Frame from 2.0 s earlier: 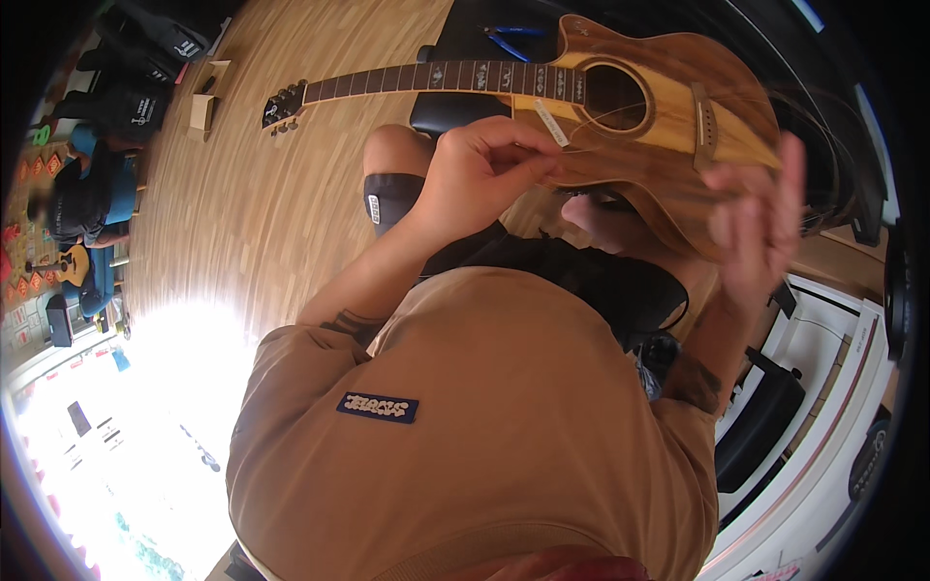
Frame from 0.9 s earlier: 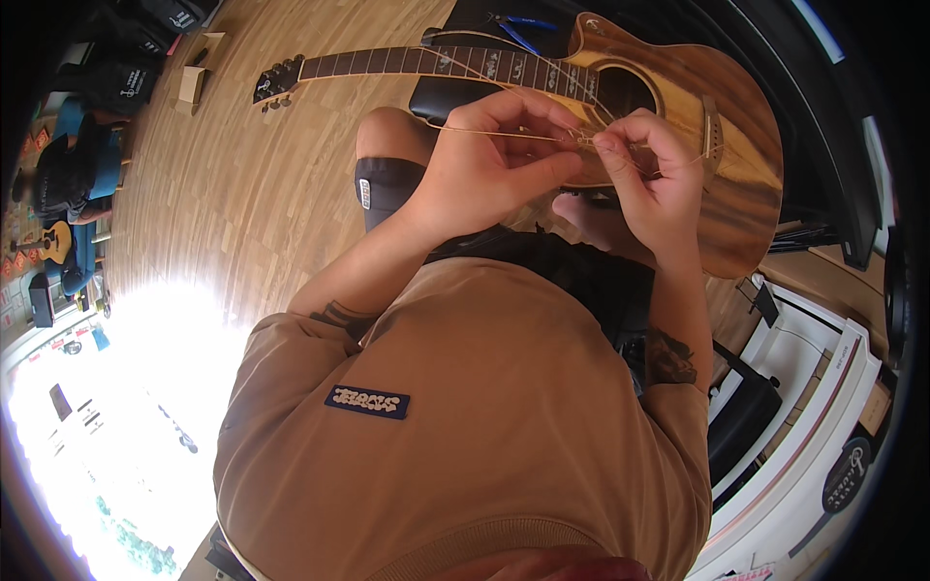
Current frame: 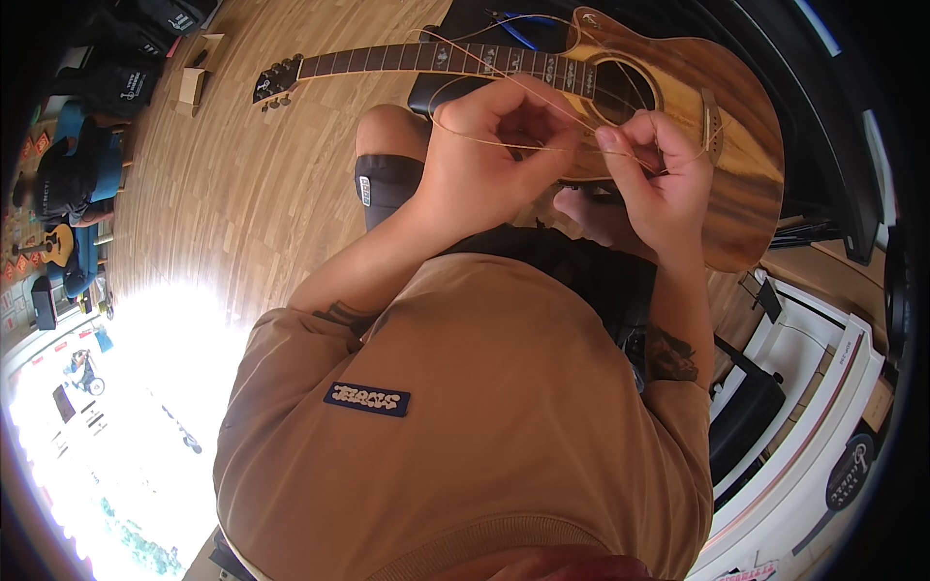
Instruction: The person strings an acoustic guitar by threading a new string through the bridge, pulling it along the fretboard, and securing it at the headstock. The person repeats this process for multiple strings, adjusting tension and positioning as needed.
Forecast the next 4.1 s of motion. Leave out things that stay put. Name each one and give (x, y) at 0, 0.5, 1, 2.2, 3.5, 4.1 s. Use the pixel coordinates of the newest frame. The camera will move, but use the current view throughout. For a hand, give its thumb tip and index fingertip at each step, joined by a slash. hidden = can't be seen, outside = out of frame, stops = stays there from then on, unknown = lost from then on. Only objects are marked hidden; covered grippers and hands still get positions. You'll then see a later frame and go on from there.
bundle of bronze guitar strings: (589, 123) (621, 82) (729, 138) (586, 196) (776, 43) (865, 149)
left hand: (567, 141)/(565, 120) (578, 159)/(577, 142) (559, 157)/(561, 137) (606, 138)/(634, 162) outside unknown
right hand: (598, 136)/(614, 150) (611, 140)/(616, 152) (713, 185)/(701, 180) (599, 231)/(601, 243) unknown

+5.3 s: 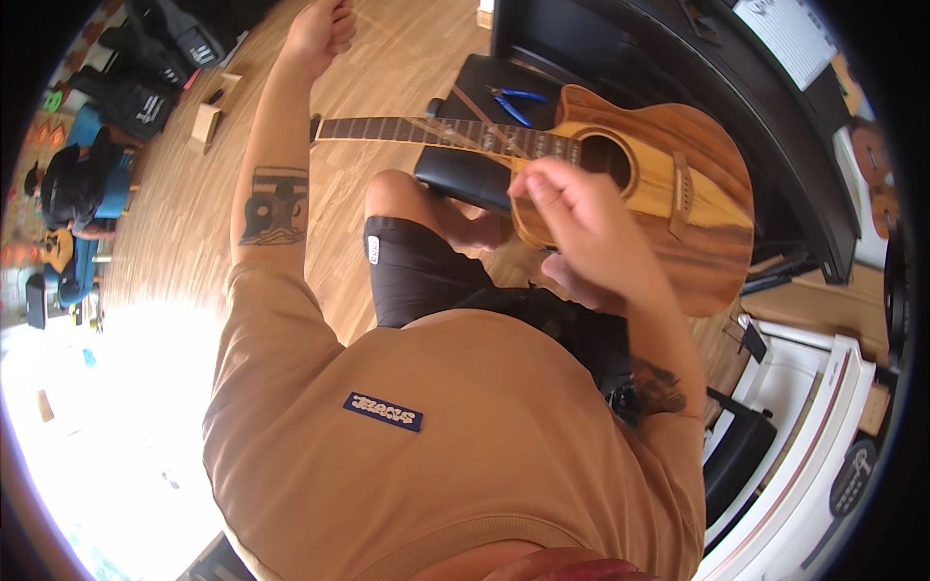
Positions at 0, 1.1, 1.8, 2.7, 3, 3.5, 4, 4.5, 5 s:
bundle of bronze guitar strings: (436, 128) (430, 170) (422, 165) (447, 133) (484, 109) (510, 119) (530, 133) (522, 133) (494, 164)
left hand: outside/(332, 10) (302, 209)/(307, 207) (366, 188)/(369, 188) (424, 89)/(435, 84) (490, 63)/(493, 61) (540, 90)/(543, 84) (546, 116)/(556, 111) (509, 109)/(512, 96) (434, 169)/(431, 173)
right hand: (534, 176)/(524, 192) (443, 167)/(433, 176) (458, 144)/(456, 156) (461, 174)/(453, 178) (468, 191)/(458, 196) (494, 214)/(483, 219) (499, 226)/(488, 229) (475, 223)/(496, 224) (466, 258)/(472, 241)

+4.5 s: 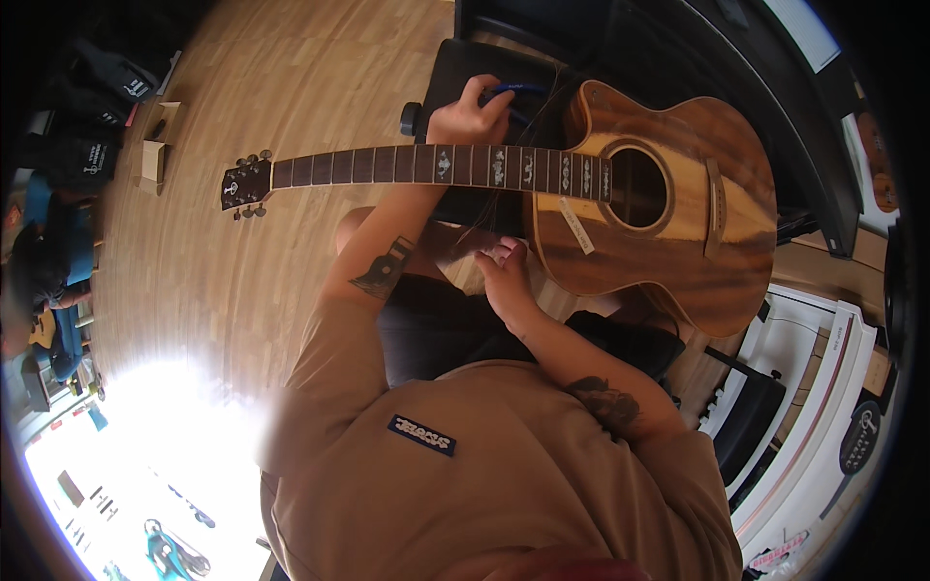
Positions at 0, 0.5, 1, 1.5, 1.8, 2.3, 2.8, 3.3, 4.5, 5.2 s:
bundle of bronze guitar strings: (523, 138) (497, 184) stops
thin steel guitar string: hidden hidden hidden (522, 323) (506, 287) (545, 323) (525, 290) (498, 338) (489, 315) (578, 278)
left hand: (506, 112)/(509, 95) (425, 202)/(421, 205) (409, 384)/(490, 353) (508, 336)/(500, 321) (451, 293)/(443, 292) (307, 274)/(306, 289) (356, 328)/(350, 325) (485, 130)/(482, 109) (532, 96)/(547, 92) (571, 303)/(575, 310)
right hand: (479, 250)/(500, 241) (481, 305)/(482, 278) (439, 335)/(428, 303) (669, 261)/(644, 317) (750, 281)/(723, 325) (744, 290)/(730, 319) (745, 275)/(736, 303) (751, 288)/(738, 315) (686, 183)/(681, 218) (614, 221)/(574, 206)

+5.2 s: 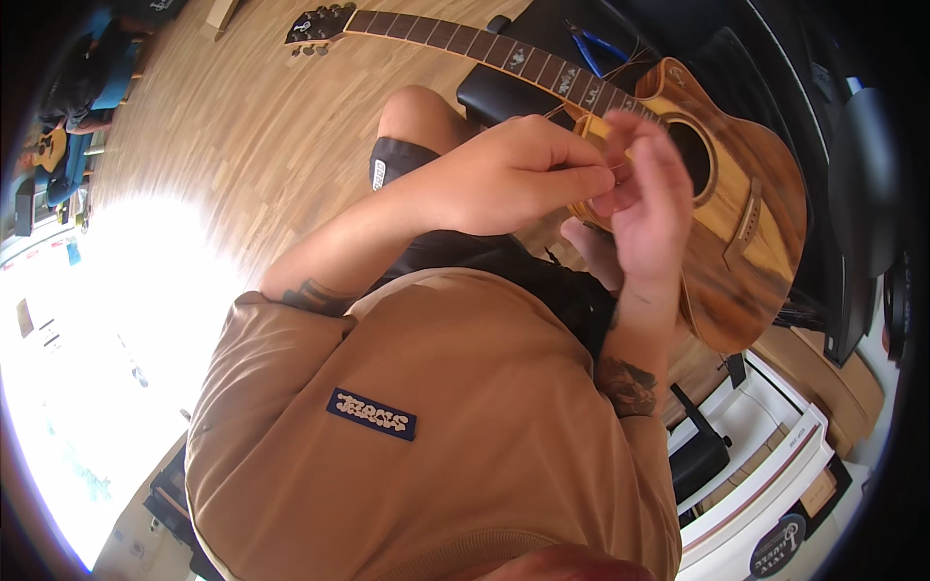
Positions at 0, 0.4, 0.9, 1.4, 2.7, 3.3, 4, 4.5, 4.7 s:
thin steel guitar string: (615, 174) (548, 192) (577, 170) (572, 360) (620, 235) (718, 210) (774, 197) (661, 233) (650, 228)
black bridge pin: hidden hidden hidden hidden (744, 259) (760, 248) (785, 218) (783, 214) (759, 222)
left hand: (604, 185)/(602, 207) (484, 205)/(471, 221) (325, 13)/(354, 39) (800, 209)/(785, 236) (760, 229)/(761, 238) (780, 213)/(780, 214) (783, 217)/(784, 210) (769, 200)/(766, 195) (760, 197)/(757, 193)
right hand: (663, 139)/(629, 116) (828, 248)/(797, 244) (794, 309)/(779, 298) (655, 333)/(661, 312) (743, 277)/(763, 277) (756, 258)/(761, 248) (782, 225)/(781, 218) (782, 225)/(781, 219) (766, 230)/(765, 223)

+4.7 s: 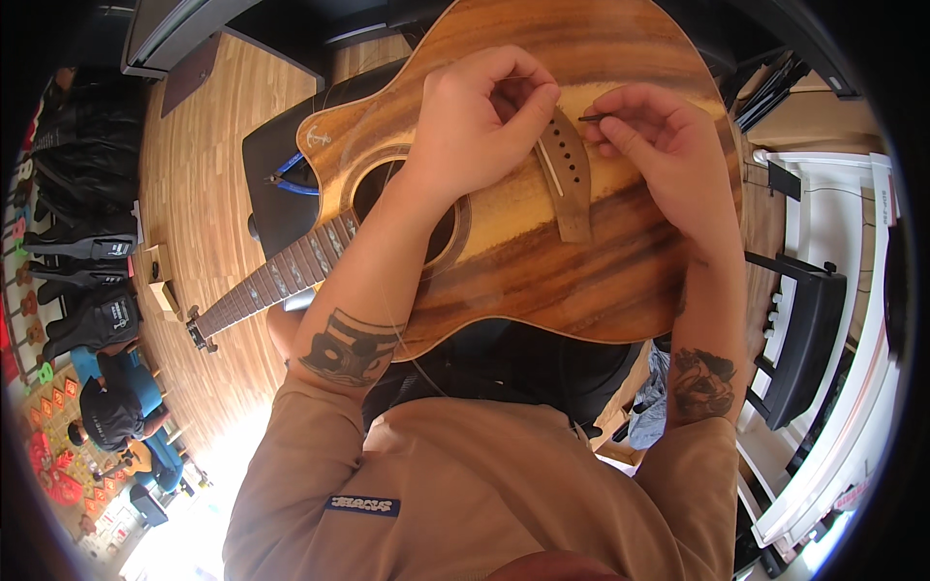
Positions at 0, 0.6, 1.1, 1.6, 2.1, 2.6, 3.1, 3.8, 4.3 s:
thin steel guitar string: (410, 356) (462, 341) (524, 308) (536, 301) (530, 304) (510, 307) (513, 306) (490, 306) (482, 319)
black bridge pin: (590, 118) (571, 104) (563, 104) (563, 114) (557, 117) (555, 120) (552, 125) stops
left hand: (548, 92)/(544, 91) (545, 105)/(536, 103) (545, 115)/(533, 112) (543, 126)/(534, 125) (543, 130)/(542, 119) (542, 130)/(541, 110) (545, 133)/(528, 113) (545, 134)/(532, 119) (544, 131)/(531, 120)
right hand: (608, 116)/(602, 104) (585, 97)/(575, 91) (583, 110)/(578, 95) (578, 104)/(579, 94) (577, 120)/(571, 103) (574, 126)/(561, 111) (565, 131)/(561, 118) (571, 131)/(560, 120) (578, 132)/(570, 127)

